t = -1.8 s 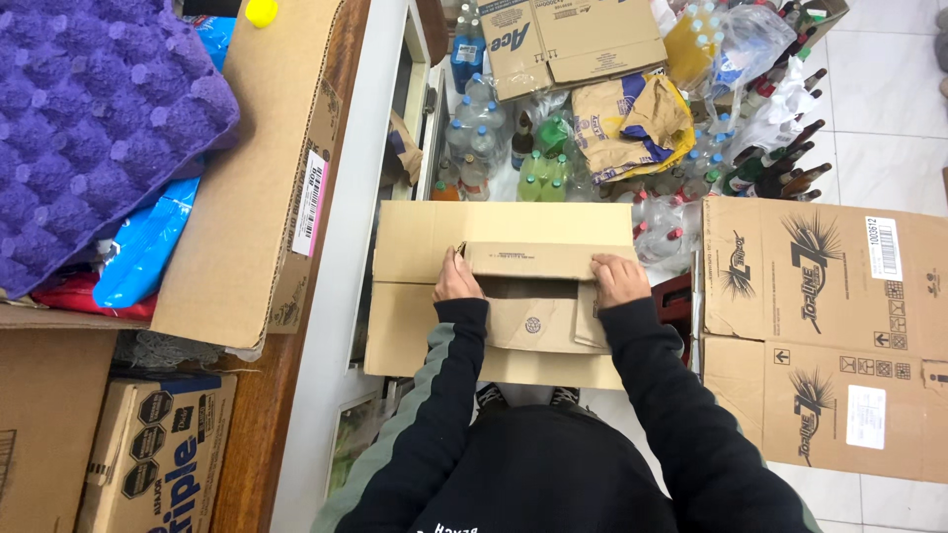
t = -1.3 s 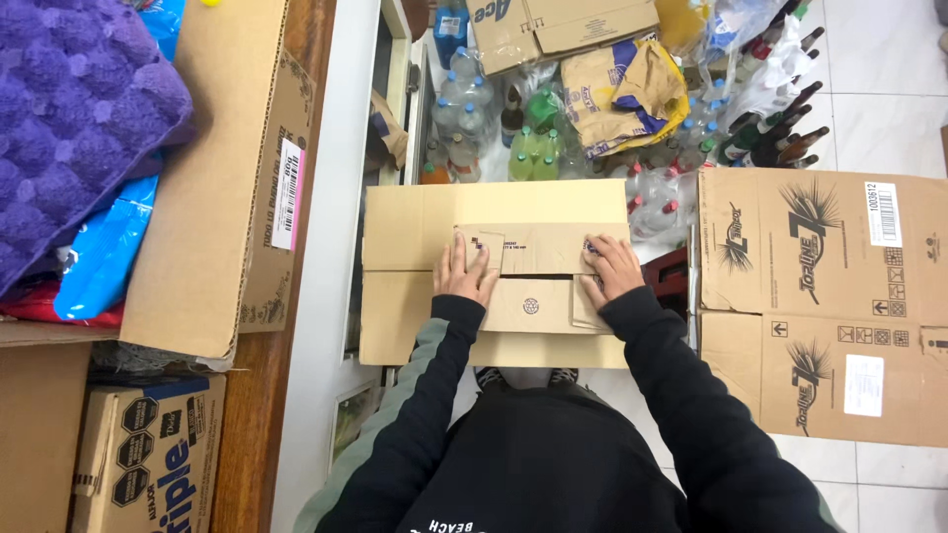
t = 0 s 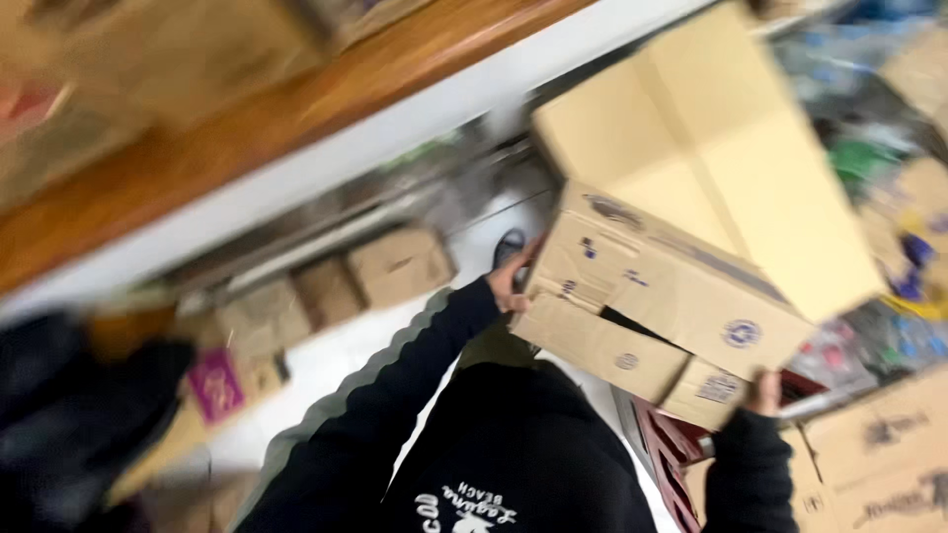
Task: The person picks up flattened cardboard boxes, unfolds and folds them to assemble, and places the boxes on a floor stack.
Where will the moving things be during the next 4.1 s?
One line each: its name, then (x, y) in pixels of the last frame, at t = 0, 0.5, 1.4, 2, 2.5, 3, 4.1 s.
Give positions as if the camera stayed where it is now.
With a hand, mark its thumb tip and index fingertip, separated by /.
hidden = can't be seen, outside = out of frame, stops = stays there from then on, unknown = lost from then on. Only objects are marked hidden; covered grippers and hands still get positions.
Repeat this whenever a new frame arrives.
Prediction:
small cardboard box with blue recycling logo: (652, 308) (513, 358) (412, 284) (391, 262) (398, 250) stops
Topline 7 cardboard box: (867, 452) (867, 452) (867, 452) (867, 452) (867, 452) (867, 452) (758, 439)
left hand: (531, 309)/(545, 232) (413, 426)/(389, 363) (359, 311)/(359, 305) (341, 287)/(333, 285) (391, 368)/(403, 364) (468, 435)/(473, 421) (709, 431)/(715, 390)
right hand: (745, 348)/(742, 329) (593, 349)/(572, 342) (423, 263)/(443, 255) (414, 246)/(426, 235) (476, 336)/(483, 331) (626, 493)/(632, 481) outside

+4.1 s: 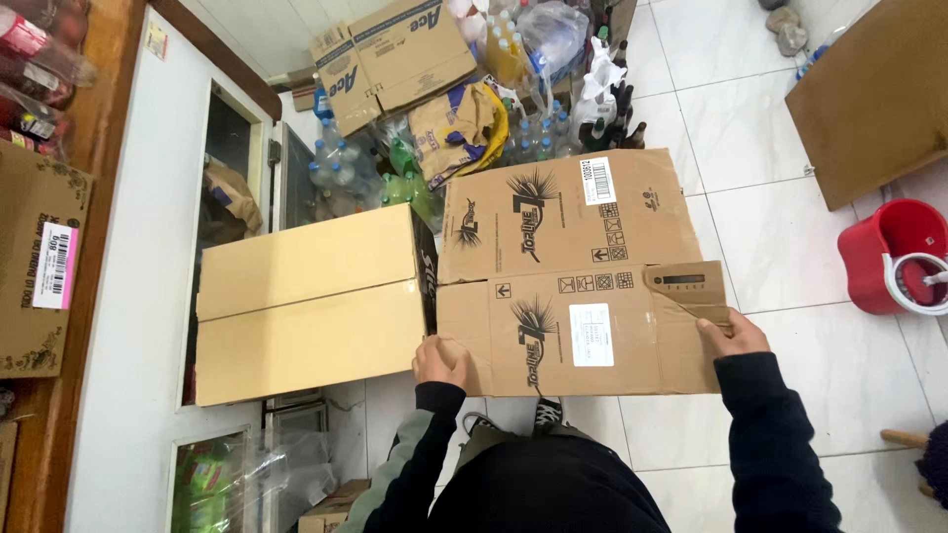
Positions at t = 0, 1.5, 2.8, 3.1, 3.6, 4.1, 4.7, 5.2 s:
Topline 7 cardboard box: (575, 275) (227, 280) (151, 243) (167, 238) (168, 244) (181, 235) (197, 241) (197, 236)
left hand: (464, 354)/(436, 338) (110, 288)/(128, 279) (84, 245)/(70, 275) (90, 286)/(69, 316) (106, 332)/(87, 253) (152, 294)/(169, 279) (195, 271)/(200, 248) (209, 258)/(202, 203)
right hand: (704, 321)/(705, 312) (419, 212)/(439, 187) (298, 239)/(304, 247) (380, 235)/(372, 227) (318, 170)/(309, 149) (296, 151)/(284, 145) (319, 184)/(313, 140) (328, 216)/(311, 144)

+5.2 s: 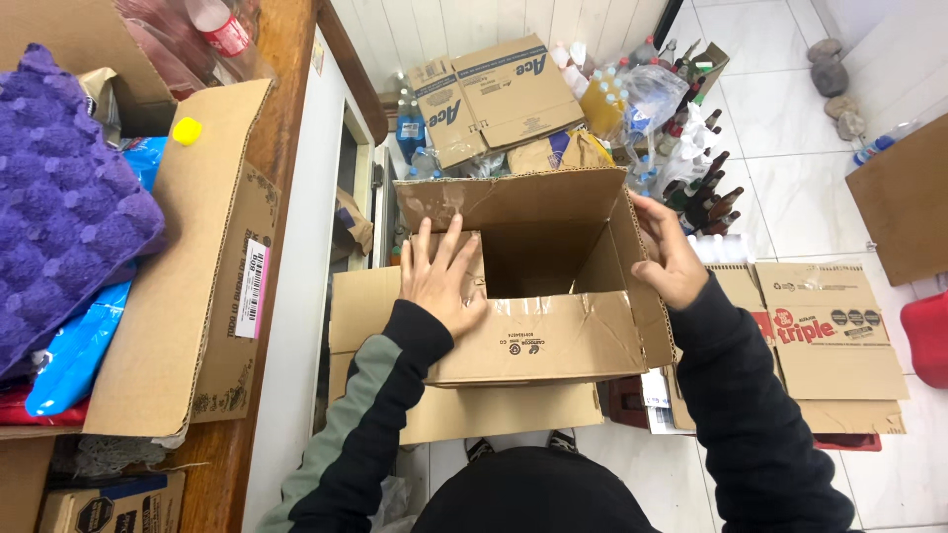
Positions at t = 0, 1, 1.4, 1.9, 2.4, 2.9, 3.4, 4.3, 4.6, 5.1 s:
Topline 7 cardboard box: (533, 281) (529, 295) (522, 301) (523, 293) (530, 298) (526, 296) (525, 299) (524, 302) (515, 308) (501, 300)
left hand: (475, 298)/(476, 239) (484, 262)/(432, 224) (464, 260)/(444, 255) (429, 245)/(429, 252) (483, 259)/(398, 226) (455, 243)/(428, 242) (429, 238)/(430, 263) (481, 265)/(441, 230) (446, 280)/(429, 269) (425, 305)/(382, 255)
right hand: (633, 270)/(635, 195) (576, 212)/(591, 205) (590, 224)/(600, 227) (594, 220)/(603, 224) (603, 228)/(615, 235) (595, 235)/(598, 233) (516, 254)/(494, 241) (526, 275)/(505, 253) (581, 269)/(608, 246) (595, 289)/(610, 228)

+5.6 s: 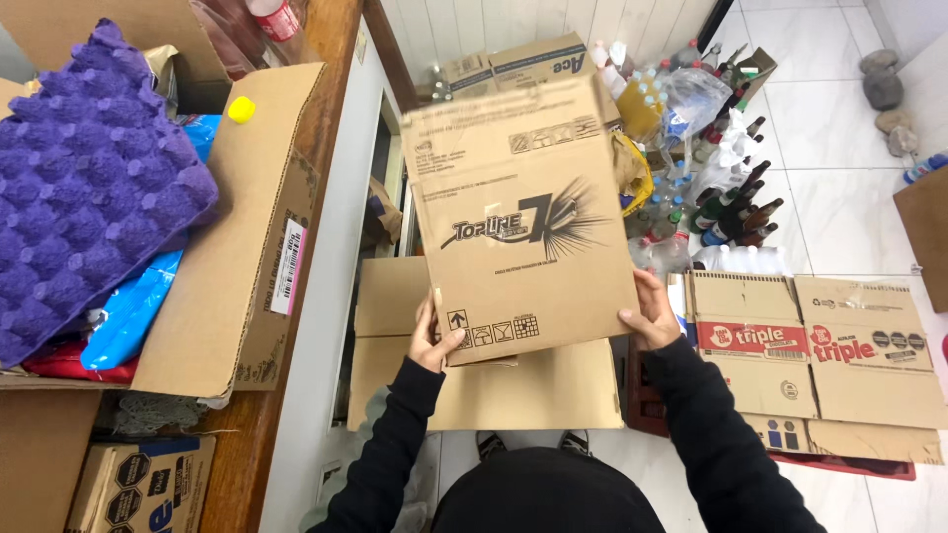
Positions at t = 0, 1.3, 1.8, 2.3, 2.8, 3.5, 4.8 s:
Topline 7 cardboard box: (521, 225) (536, 304) (537, 306) (542, 306) (547, 307) (531, 311) (517, 322)
left hand: (464, 333)/(432, 286) (443, 346)/(448, 307) (474, 392)/(458, 337) (481, 397)/(475, 342) (465, 360)/(472, 340) (483, 347)/(479, 320) (477, 278)/(455, 275)
right hand: (622, 312)/(639, 270) (636, 318)/(642, 256) (640, 318)/(640, 258) (617, 283)/(587, 239) (620, 280)/(594, 242) (612, 277)/(598, 256) (554, 262)/(549, 263)

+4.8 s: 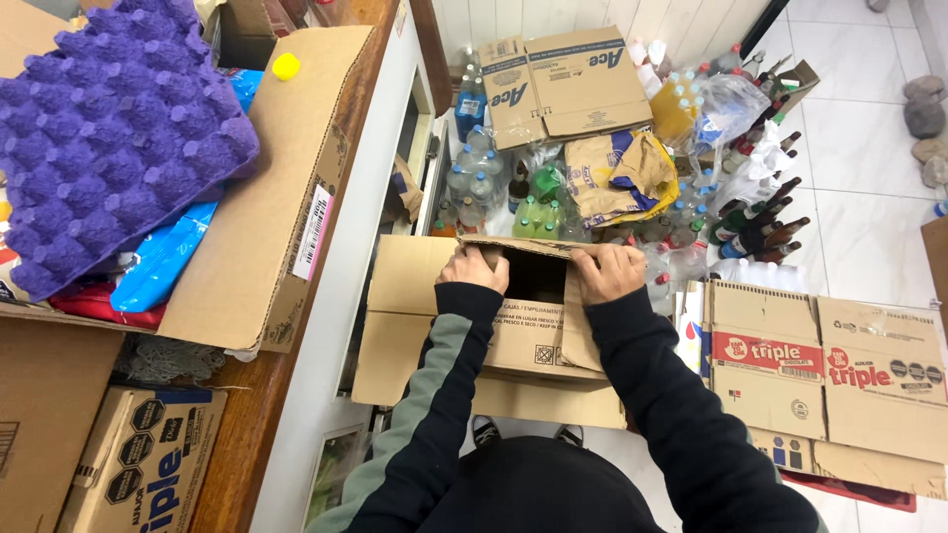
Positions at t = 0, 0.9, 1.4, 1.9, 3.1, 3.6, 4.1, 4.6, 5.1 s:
Topline 7 cardboard box: (536, 311) (543, 313) (547, 312) (526, 313) (533, 320) (540, 336) (546, 369) outside outside
left hand: (499, 263)/(476, 258) (470, 251)/(456, 239) (486, 272)/(477, 234) (509, 280)/(486, 262) (486, 291)/(455, 241) (477, 340)/(458, 316) (409, 458)/(430, 429) outside outside
right hand: (581, 254)/(575, 255) (573, 282)/(580, 288) (571, 297)/(575, 294) (572, 300)/(576, 297) (607, 306)/(632, 273) (619, 323)/(628, 295) (696, 366)/(670, 353) (561, 518)/(534, 487) outside

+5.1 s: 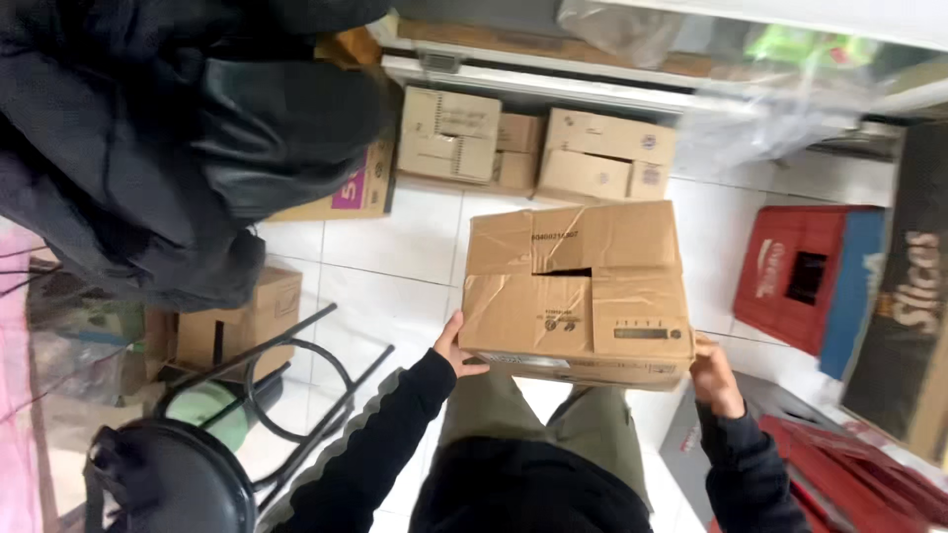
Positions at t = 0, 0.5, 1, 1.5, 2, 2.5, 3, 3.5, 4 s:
Topline 7 cardboard box: (575, 293) (469, 271) (443, 238) (440, 230) (447, 218) (447, 218) hidden hidden hidden
left hand: (462, 307)/(476, 313) (407, 295)/(407, 278) (407, 260)/(398, 247) (400, 239)/(385, 220) (436, 293)/(427, 277) (539, 385)/(548, 364) (762, 504)/(774, 491) outside outside
right hand: (687, 367)/(683, 336) (514, 279)/(519, 255) (479, 245)/(489, 227) (478, 243)/(488, 218) (516, 322)/(522, 304) (675, 446)/(692, 440) outside outside outside

